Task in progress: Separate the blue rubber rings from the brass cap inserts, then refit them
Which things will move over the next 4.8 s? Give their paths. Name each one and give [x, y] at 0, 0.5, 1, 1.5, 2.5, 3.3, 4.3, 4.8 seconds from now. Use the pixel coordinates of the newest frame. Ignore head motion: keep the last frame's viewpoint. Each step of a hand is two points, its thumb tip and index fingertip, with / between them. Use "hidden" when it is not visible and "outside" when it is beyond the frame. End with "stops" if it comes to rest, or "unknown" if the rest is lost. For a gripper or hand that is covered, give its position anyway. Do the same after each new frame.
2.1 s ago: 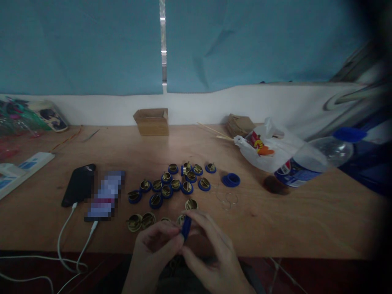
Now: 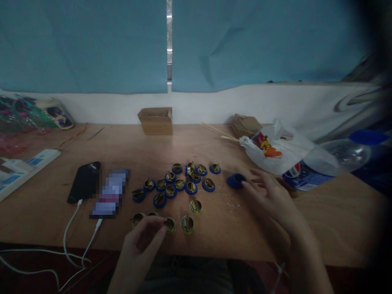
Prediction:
brass cap insert: [170, 225] [173, 222] [179, 209] stops
brass cap insert: [208, 184] [208, 184] [208, 184] [207, 186] [182, 229] [187, 242] [183, 233] [190, 237]
blue rubber ring: [209, 187] [209, 187] [209, 187] [206, 188] [182, 223] [186, 231] [183, 238] [187, 250]
left hand: [165, 227]/[165, 222] [172, 225]/[175, 210] [154, 223]/[158, 214] [186, 232]/[194, 227] [180, 228]/[183, 213] [196, 260]/[189, 228] [192, 254]/[185, 225] [181, 241]/[181, 235]
right hand: [246, 182]/[249, 172] [259, 226]/[260, 220] [217, 190]/[216, 189] [213, 185]/[211, 186] [203, 244]/[198, 240] [199, 241]/[196, 234] [197, 242]/[190, 247] [199, 234]/[194, 227]

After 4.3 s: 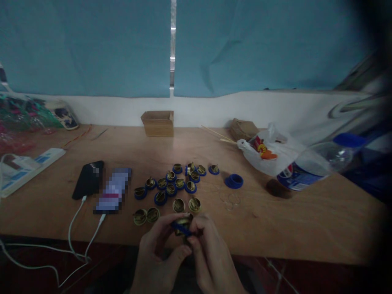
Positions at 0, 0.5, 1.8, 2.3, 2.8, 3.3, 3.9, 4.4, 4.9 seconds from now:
brass cap insert: [183, 225] [189, 228] [203, 196] [203, 196] [203, 196] [203, 196] [211, 209] [197, 244] [179, 236]
blue rubber ring: [183, 229] [186, 239] [179, 235] [203, 223] [240, 176] stops
left hand: [191, 245]/[185, 218] [181, 232]/[181, 227] [179, 220]/[176, 224] [190, 220]/[191, 219] [176, 219]/[183, 227] [166, 213]/[173, 219] [184, 231]/[182, 207] [201, 260]/[200, 225] [175, 218]/[173, 216]
right hand: [196, 233]/[189, 237] [198, 226]/[193, 220] [210, 199]/[211, 207] [205, 231]/[205, 214] [241, 179]/[241, 173] [235, 184]/[239, 176] [214, 198]/[216, 206] unknown

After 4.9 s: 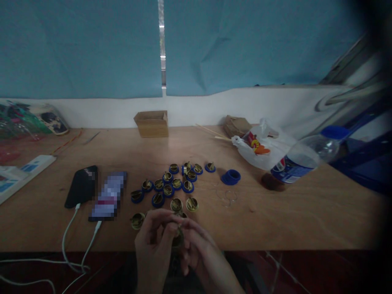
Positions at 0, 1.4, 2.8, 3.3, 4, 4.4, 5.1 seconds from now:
brass cap insert: [177, 238] [174, 234] [162, 215] stops
brass cap insert: [158, 199] [158, 199] [158, 199] [157, 193] [174, 209] [179, 216] [180, 227]
blue rubber ring: [158, 203] [158, 203] [158, 203] [159, 193] [175, 200] [177, 208] [179, 219]
left hand: [173, 220]/[170, 218] [164, 224]/[166, 219] [168, 207]/[165, 203] [159, 192]/[159, 197] [181, 210]/[171, 194] [186, 218]/[183, 204] [191, 228]/[185, 213]
right hand: [181, 226]/[178, 227] [171, 234]/[175, 254] [210, 200]/[206, 202] [197, 193]/[194, 199] [188, 209]/[181, 200] [192, 216]/[185, 205] [196, 222]/[189, 217]

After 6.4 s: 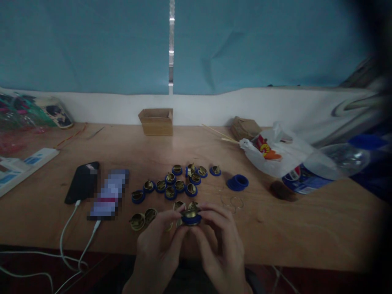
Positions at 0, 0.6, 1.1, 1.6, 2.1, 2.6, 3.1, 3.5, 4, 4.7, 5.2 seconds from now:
brass cap insert: [191, 212] [189, 217] [189, 217] [194, 206] [182, 208] [179, 224] [184, 238] [182, 227] [186, 231] [189, 235] [162, 222]
blue rubber ring: [191, 220] [191, 220] [190, 228] [188, 223] [182, 231] [179, 224] [176, 217] [168, 214] [170, 214] [173, 216] [151, 206]
left hand: [178, 225]/[181, 216] [178, 227]/[180, 222] [174, 229]/[177, 225] [179, 225]/[178, 224] [177, 215]/[184, 219] [170, 219]/[177, 227] [179, 220]/[177, 239] [178, 229]/[175, 236] [182, 232]/[180, 235] [185, 237]/[187, 237] [158, 219]/[160, 219]
right hand: [200, 224]/[199, 214] [197, 224]/[198, 213] [200, 229]/[199, 226] [229, 216]/[204, 203] [194, 242]/[187, 217] [195, 250]/[182, 243] [187, 251]/[185, 248] [186, 247]/[190, 256] [189, 249]/[188, 262] [194, 250]/[197, 271] [214, 208]/[211, 214]

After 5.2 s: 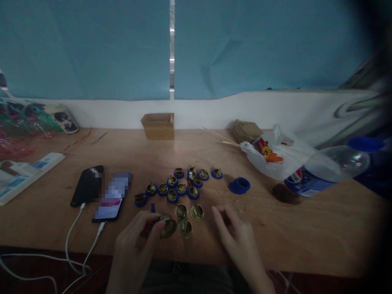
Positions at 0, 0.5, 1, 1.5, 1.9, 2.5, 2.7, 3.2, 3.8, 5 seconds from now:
brass cap insert: [165, 225] [185, 240] [188, 240] [166, 225] [154, 212] [158, 210] [159, 209] [163, 208] stops
blue rubber ring: [153, 208] [176, 213] [244, 190] [242, 182] stops
brass cap insert: [141, 198] [141, 198] [141, 198] [141, 198] [141, 198] [141, 198] [141, 198] [152, 202] [166, 207] [183, 230]
blue rubber ring: [141, 202] [141, 202] [141, 202] [141, 202] [141, 202] [141, 202] [141, 202] [154, 205] [170, 209] [183, 224]
left hand: [161, 221]/[163, 221] [176, 238]/[184, 234] [179, 237]/[189, 235] [158, 218]/[165, 220] [154, 214]/[149, 208] [166, 207]/[170, 206] [165, 209]/[168, 206] [150, 196]/[154, 194] [161, 203]/[162, 204] [185, 235]/[178, 226]
right hand: [216, 211]/[213, 217] [209, 213]/[202, 205] [248, 188]/[242, 193] [248, 178]/[246, 177] [251, 178]/[251, 179] [247, 195]/[245, 193] [230, 199]/[226, 198] [230, 209]/[225, 206] [202, 225]/[196, 223] [197, 237]/[194, 223]

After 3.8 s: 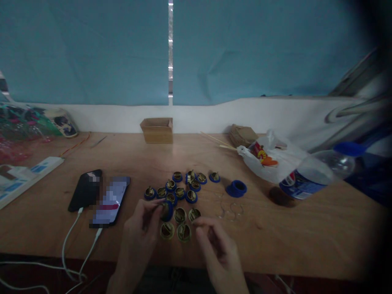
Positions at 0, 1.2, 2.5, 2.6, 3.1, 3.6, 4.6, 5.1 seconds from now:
brass cap insert: [164, 210] [180, 233] [186, 240] [187, 239] [188, 225] [188, 227] [203, 212] [190, 225]
blue rubber ring: [168, 212] [180, 226] [186, 236] [189, 235] [188, 233] [188, 234] [191, 238] [189, 250]
left hand: [159, 206]/[159, 207] [182, 237]/[175, 229] [187, 246]/[184, 234] [187, 244]/[186, 229] [175, 233]/[182, 228] [177, 236]/[180, 233] [187, 243]/[183, 246] [179, 220]/[193, 246]
right hand: [198, 227]/[193, 226] [194, 240]/[191, 225] [199, 242]/[194, 233] [200, 243]/[193, 234] [196, 237]/[192, 228] [196, 237]/[195, 232] [212, 211]/[208, 217] [200, 238]/[191, 233]

